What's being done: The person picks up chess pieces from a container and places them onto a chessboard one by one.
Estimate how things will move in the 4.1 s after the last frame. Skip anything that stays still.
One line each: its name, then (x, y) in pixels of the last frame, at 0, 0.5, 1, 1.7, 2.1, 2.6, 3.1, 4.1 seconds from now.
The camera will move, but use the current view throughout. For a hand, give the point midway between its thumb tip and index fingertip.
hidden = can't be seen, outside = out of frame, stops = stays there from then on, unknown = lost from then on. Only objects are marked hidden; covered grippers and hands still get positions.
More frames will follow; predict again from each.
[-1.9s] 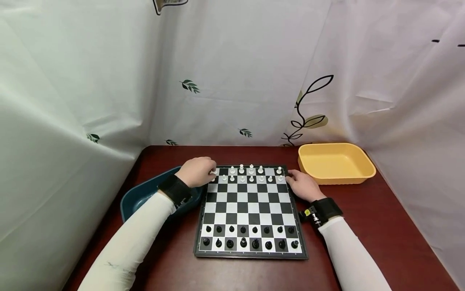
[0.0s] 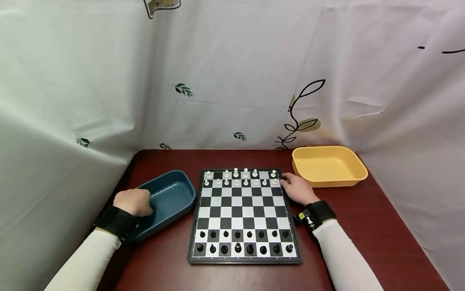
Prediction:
white chess knight: hidden hidden hidden hidden hidden (155, 201) (173, 178) (201, 169)
left hand: (143, 212) (140, 221) (134, 223) (145, 217) (143, 215) (153, 204) (173, 179) (203, 169)

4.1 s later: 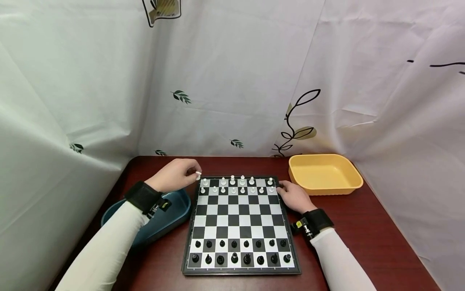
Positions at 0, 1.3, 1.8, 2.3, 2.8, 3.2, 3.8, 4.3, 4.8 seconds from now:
white chess knight: (198, 175) (257, 176) (262, 180) stops
left hand: (200, 175) (259, 176) (264, 180) (264, 180) (262, 173) (241, 162) (198, 171) (168, 189) (155, 212)

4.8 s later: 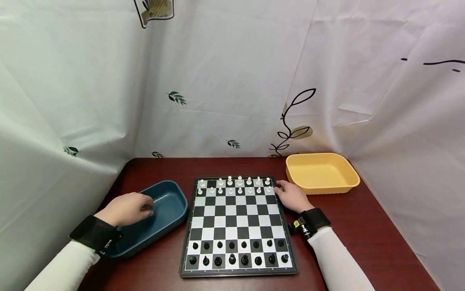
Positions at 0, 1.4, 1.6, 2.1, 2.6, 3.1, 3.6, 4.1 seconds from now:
left hand: (152, 214) (133, 240) (137, 236) (125, 242) unknown

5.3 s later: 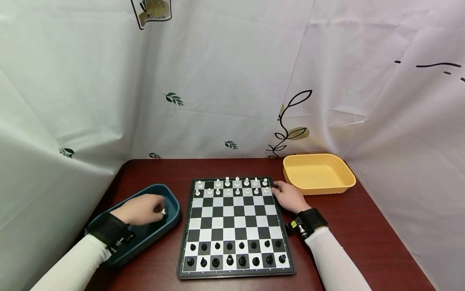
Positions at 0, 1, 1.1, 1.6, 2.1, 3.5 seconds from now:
white chess knight: (163, 212) (182, 183) (184, 181) (198, 177) (206, 179) (210, 184)
left hand: (161, 217) (183, 186) (185, 184) (198, 178) (207, 179) (211, 183)

